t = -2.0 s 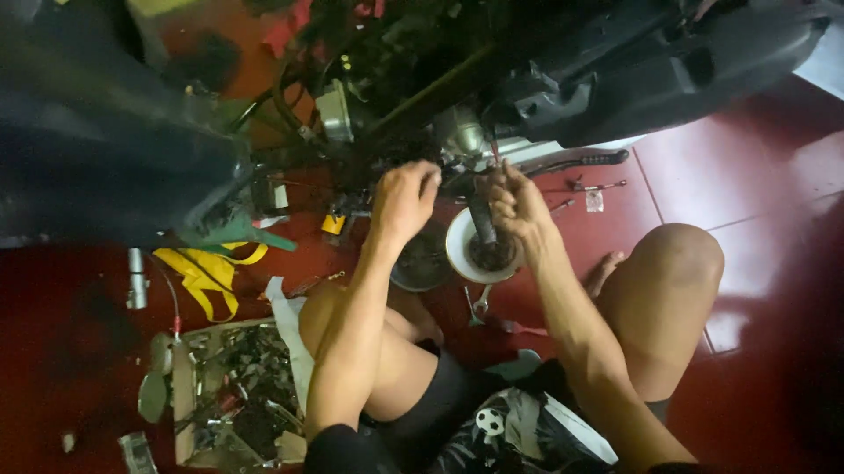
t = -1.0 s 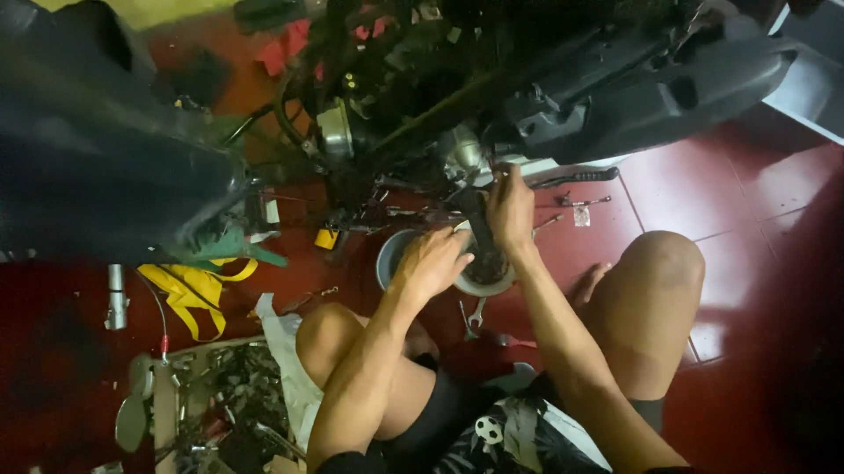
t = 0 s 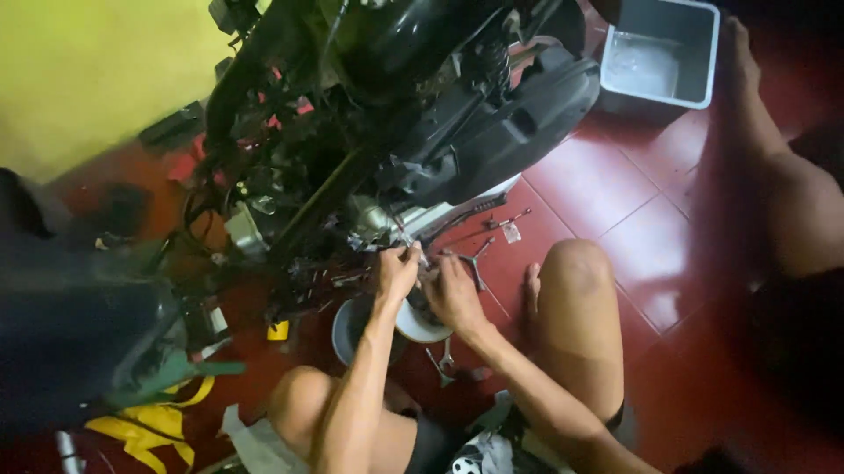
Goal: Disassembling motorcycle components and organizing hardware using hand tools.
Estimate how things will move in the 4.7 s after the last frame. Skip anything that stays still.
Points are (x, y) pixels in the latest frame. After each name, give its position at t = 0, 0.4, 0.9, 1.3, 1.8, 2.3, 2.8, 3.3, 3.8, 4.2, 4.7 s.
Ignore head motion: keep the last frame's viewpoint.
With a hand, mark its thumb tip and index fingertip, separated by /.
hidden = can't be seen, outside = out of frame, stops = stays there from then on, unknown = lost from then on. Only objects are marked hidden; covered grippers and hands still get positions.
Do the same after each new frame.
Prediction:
left hand: (418, 246)/(422, 265) (415, 248)/(419, 269) (402, 263)/(407, 269) (395, 261)/(400, 267) (382, 270)/(378, 271) (383, 279)/(377, 273) (416, 263)/(413, 264) (416, 244)/(428, 259) stops
right hand: (423, 279)/(433, 264) (430, 255)/(433, 271) (417, 259)/(423, 263) (415, 241)/(418, 261) (420, 233)/(417, 246) (414, 241)/(416, 238) (416, 216)/(439, 220) (426, 265)/(431, 257) (425, 264)/(430, 259) (426, 267)/(432, 260) (425, 245)/(428, 260)

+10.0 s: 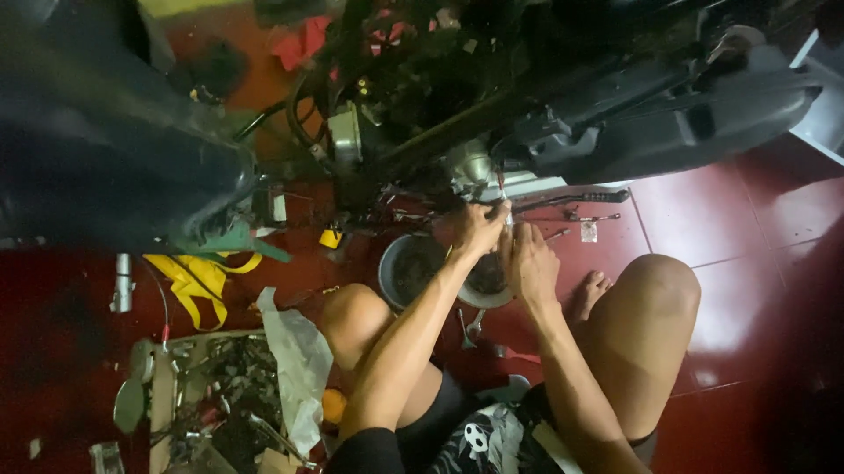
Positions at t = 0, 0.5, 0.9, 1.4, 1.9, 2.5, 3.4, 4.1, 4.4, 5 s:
left hand: (506, 206)/(503, 232) (510, 205)/(507, 223) (511, 208)/(507, 231) (512, 205)/(508, 228) (506, 207)/(507, 215) (511, 209)/(510, 223) (514, 204)/(510, 217) (504, 204)/(509, 218) (514, 206)/(513, 224) (507, 204)/(506, 216)
right hand: (506, 232)/(517, 241) (519, 223)/(503, 242) (507, 234)/(516, 240) (507, 232)/(515, 240) (510, 221)/(497, 237) (512, 227)/(498, 238) (518, 222)/(509, 243) (507, 231)/(519, 240) (515, 225)/(515, 237) (502, 228)/(509, 242)

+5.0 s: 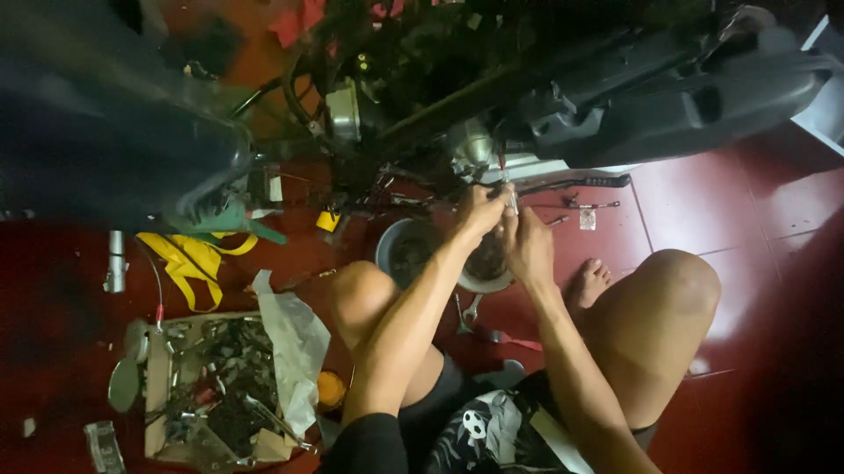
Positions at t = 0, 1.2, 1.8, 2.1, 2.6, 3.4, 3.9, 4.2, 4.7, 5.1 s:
red-shaft screwdriver with clear handle: (509, 191) (514, 186) (514, 179) (517, 181) (518, 175) (520, 167) (530, 208) (531, 243) (549, 243) (554, 269)
left hand: (513, 189)/(511, 202) (519, 194)/(515, 206) (512, 191)/(511, 206) (504, 209)/(488, 217) (476, 198)/(466, 199) (477, 204)/(465, 196) (389, 241)/(387, 239) (370, 255)/(365, 256) (362, 266)/(361, 263) (406, 252)/(406, 248)
right hand: (509, 212)/(515, 228) (513, 237)/(524, 225) (512, 201)/(520, 198) (513, 188)/(518, 197) (522, 174)/(511, 190) (528, 159)/(515, 186) (534, 196)/(527, 214) (517, 243)/(519, 250) (546, 235)/(543, 250) (552, 250)/(557, 260)

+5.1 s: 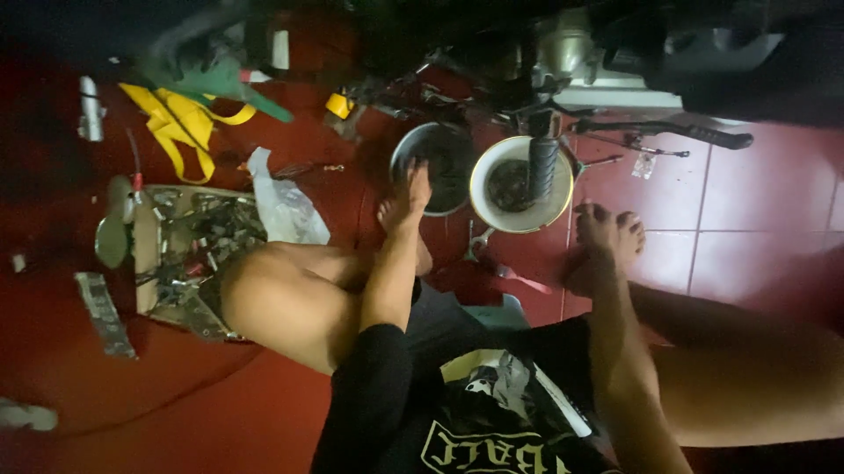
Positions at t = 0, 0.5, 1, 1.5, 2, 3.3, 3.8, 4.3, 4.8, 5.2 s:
red-shaft screwdriver with clear handle: (584, 215) (588, 216) (591, 220) (598, 224) (592, 227) (531, 198) (661, 157) outside outside outside
small metal screw: hidden hidden hidden hidden hidden hidden hidden (712, 132) (726, 140) (788, 126)
left hand: (425, 172)/(425, 168) (420, 169)/(421, 164) (416, 174)/(405, 173) (427, 185)/(420, 175) (437, 183)/(438, 165) (418, 175)/(416, 175) (441, 172)/(446, 172) (707, 144)/(713, 139) (721, 134)/(725, 134) (791, 119)/(792, 121)
right hand: (587, 194)/(589, 206) (582, 221)/(581, 224) (587, 222)/(616, 216) (583, 227)/(584, 233) (586, 238)/(583, 234) (531, 190)/(519, 206) (666, 158)/(655, 166) outside outside outside

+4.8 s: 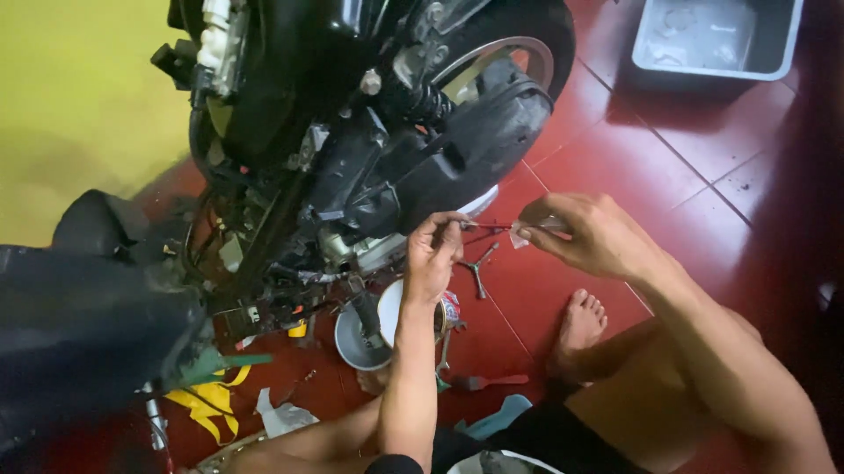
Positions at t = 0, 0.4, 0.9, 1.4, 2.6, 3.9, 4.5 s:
red-shaft screwdriver with clear handle: (518, 228) (533, 206) (593, 157) (571, 139) (569, 129) (569, 126) (563, 118)
small metal screw: (467, 224) (481, 202) hidden hidden hidden hidden hidden
left hand: (457, 225)/(465, 220) (477, 198)/(482, 196) (551, 136)/(552, 139) (540, 121)/(545, 139) (535, 93)/(528, 82) (534, 86)/(526, 79) (533, 86)/(525, 79)
right hand: (528, 236)/(528, 224) (543, 214)/(545, 204) (603, 171)/(587, 131) (578, 151)/(554, 119) (561, 137)/(571, 126) (564, 130)/(578, 125) (568, 122)/(576, 123)

